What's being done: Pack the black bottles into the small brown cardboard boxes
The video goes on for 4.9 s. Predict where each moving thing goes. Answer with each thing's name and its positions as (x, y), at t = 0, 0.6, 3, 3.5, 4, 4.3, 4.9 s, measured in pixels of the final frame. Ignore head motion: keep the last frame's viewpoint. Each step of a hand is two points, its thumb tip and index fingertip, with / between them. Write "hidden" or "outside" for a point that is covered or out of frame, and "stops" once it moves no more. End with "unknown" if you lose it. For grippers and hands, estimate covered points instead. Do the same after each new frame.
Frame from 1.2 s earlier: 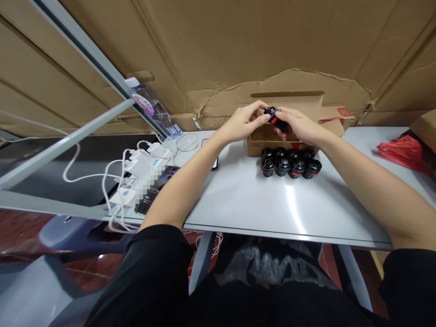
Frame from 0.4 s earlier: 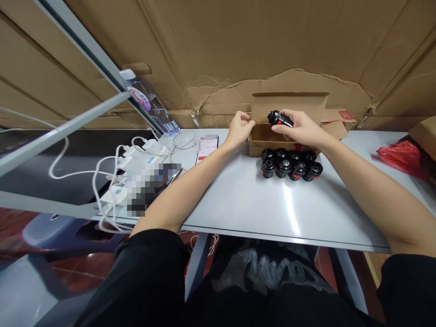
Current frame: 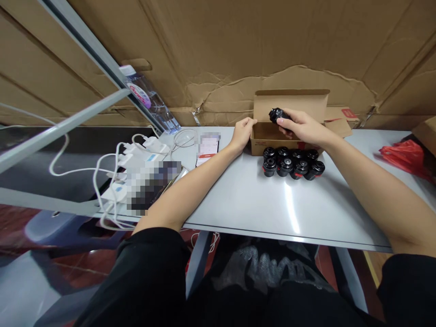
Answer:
black bottle with red label: (279, 116) (284, 119) (268, 126) (264, 131) (264, 130) (263, 129) (261, 132)
right hand: (268, 122)/(280, 126) (270, 131)/(280, 127) (268, 134)/(262, 125) (269, 136)/(257, 129) (271, 133)/(263, 127) (272, 133)/(265, 123) (270, 167)/(266, 165)

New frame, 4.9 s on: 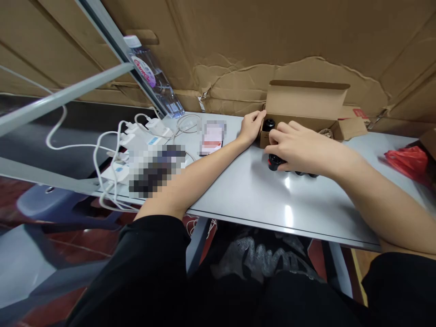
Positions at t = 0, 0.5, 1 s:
black bottle with red label: (275, 161) (280, 133) (296, 113)
right hand: (276, 161)/(272, 159) (282, 142)/(273, 130) (289, 123)/(290, 112)

